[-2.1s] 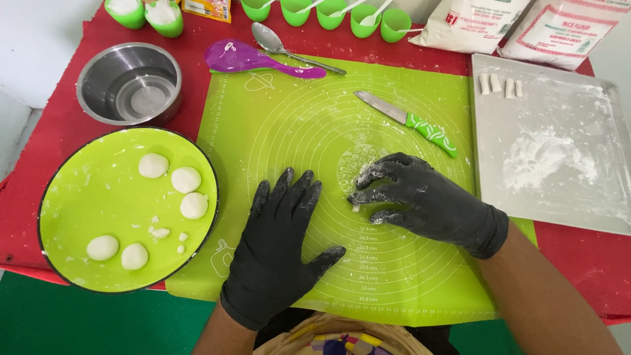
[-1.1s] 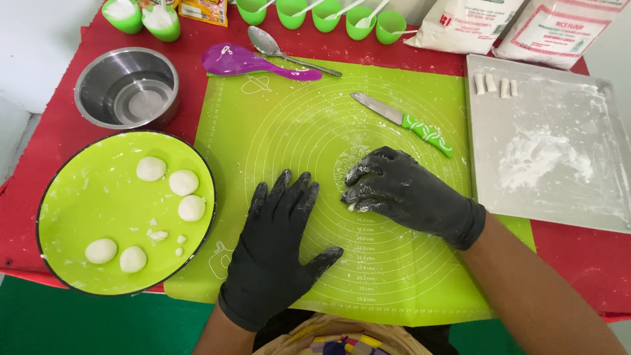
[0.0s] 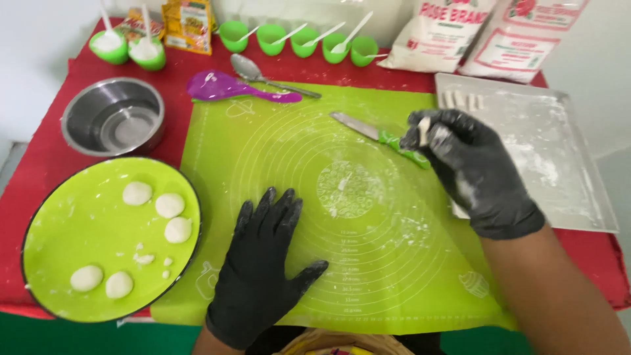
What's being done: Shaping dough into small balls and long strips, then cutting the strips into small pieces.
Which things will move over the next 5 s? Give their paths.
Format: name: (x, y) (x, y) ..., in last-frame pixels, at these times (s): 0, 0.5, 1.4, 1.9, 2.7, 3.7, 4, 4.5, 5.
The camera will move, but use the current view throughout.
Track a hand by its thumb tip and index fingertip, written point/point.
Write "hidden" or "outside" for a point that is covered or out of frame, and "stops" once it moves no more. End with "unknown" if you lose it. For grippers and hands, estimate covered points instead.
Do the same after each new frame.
small cut dough piece: (424, 130) (515, 94) (489, 102) stops
right hand: (431, 140)/(419, 119) (518, 91)/(515, 88) (496, 101)/(496, 98) (501, 101)/(500, 100) (497, 100)/(493, 100) (493, 102)/(488, 90) (493, 104)/(488, 93) (489, 105)/(488, 96) (508, 98)/(498, 90)

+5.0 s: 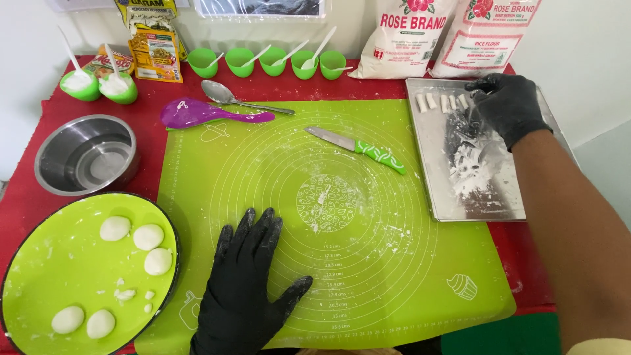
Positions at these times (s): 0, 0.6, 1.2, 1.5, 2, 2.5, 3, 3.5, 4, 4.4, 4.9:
green-handled knife: (355, 146) (355, 146) (355, 146) (355, 146) (355, 146) (355, 146) (355, 146) (355, 146) (355, 156) (357, 184) (354, 196)
right hand: (481, 95)/(470, 88) (470, 98)/(470, 98) (472, 98)/(471, 97) (473, 96)/(474, 99) (466, 103)/(451, 117) (340, 215)/(328, 180) (326, 233)/(319, 200) (339, 203)/(348, 192) (374, 170)/(364, 145) (369, 191)/(360, 171) (357, 199)/(353, 190)

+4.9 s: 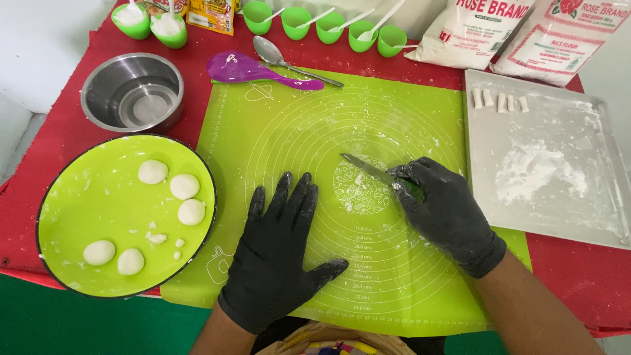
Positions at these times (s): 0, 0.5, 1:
right hand: (397, 185)/(393, 175) (395, 197)/(393, 184) (396, 199)/(396, 192)

